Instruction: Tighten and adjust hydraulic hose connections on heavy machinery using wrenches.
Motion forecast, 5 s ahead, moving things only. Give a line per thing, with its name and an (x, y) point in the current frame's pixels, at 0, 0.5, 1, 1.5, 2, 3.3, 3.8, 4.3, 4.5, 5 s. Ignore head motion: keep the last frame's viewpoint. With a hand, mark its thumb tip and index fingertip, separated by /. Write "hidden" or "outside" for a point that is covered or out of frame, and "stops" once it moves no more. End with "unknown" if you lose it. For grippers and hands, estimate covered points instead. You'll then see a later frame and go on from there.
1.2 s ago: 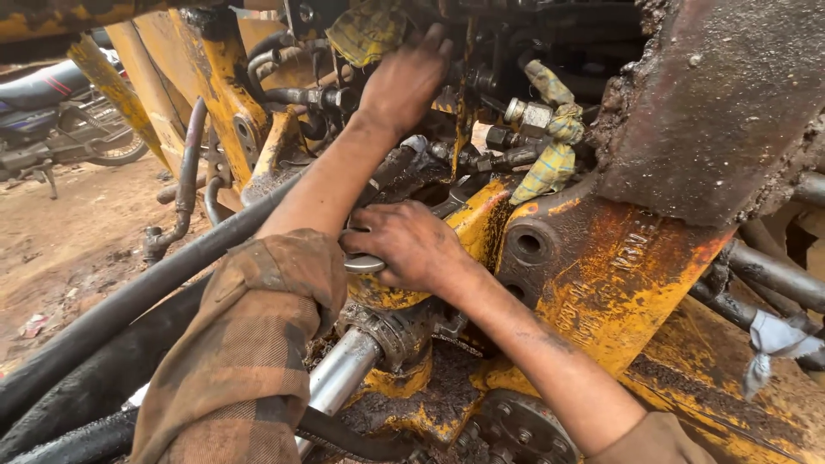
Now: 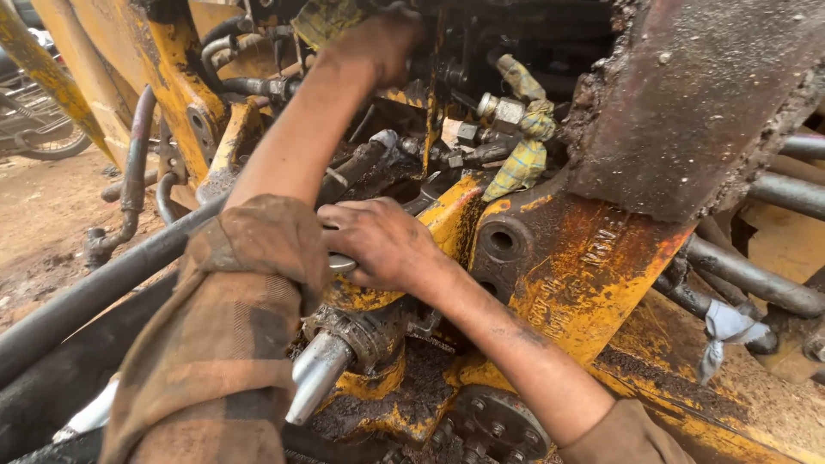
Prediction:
left hand: (398, 64)/(417, 38) (394, 78)/(421, 44) (398, 75)/(425, 31) (397, 71)/(423, 40) (393, 111)/(409, 17) (319, 102)/(315, 89) (383, 153)/(390, 119) (405, 160)/(405, 131) (409, 159)/(409, 132) (378, 150)/(388, 121)

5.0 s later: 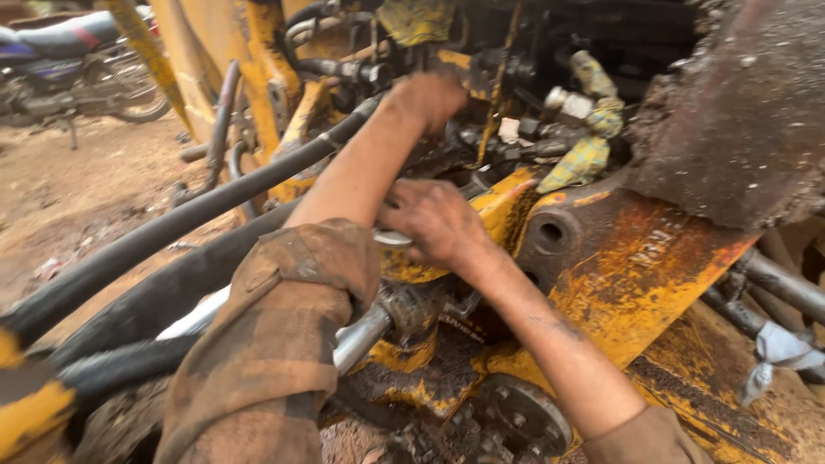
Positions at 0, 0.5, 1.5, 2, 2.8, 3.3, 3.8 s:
large silver wrench: (392, 238) (394, 250) (343, 128) (388, 102) (402, 73) (383, 68) (395, 60)
left hand: (439, 136)/(453, 109) (437, 170)/(396, 153) (338, 167)/(308, 164) (361, 122)/(346, 100) (365, 99)/(354, 77) (352, 90)/(341, 57) (356, 88)/(346, 46)
right hand: (405, 248)/(369, 223) (404, 230)/(386, 212) (436, 200)/(432, 202) stops

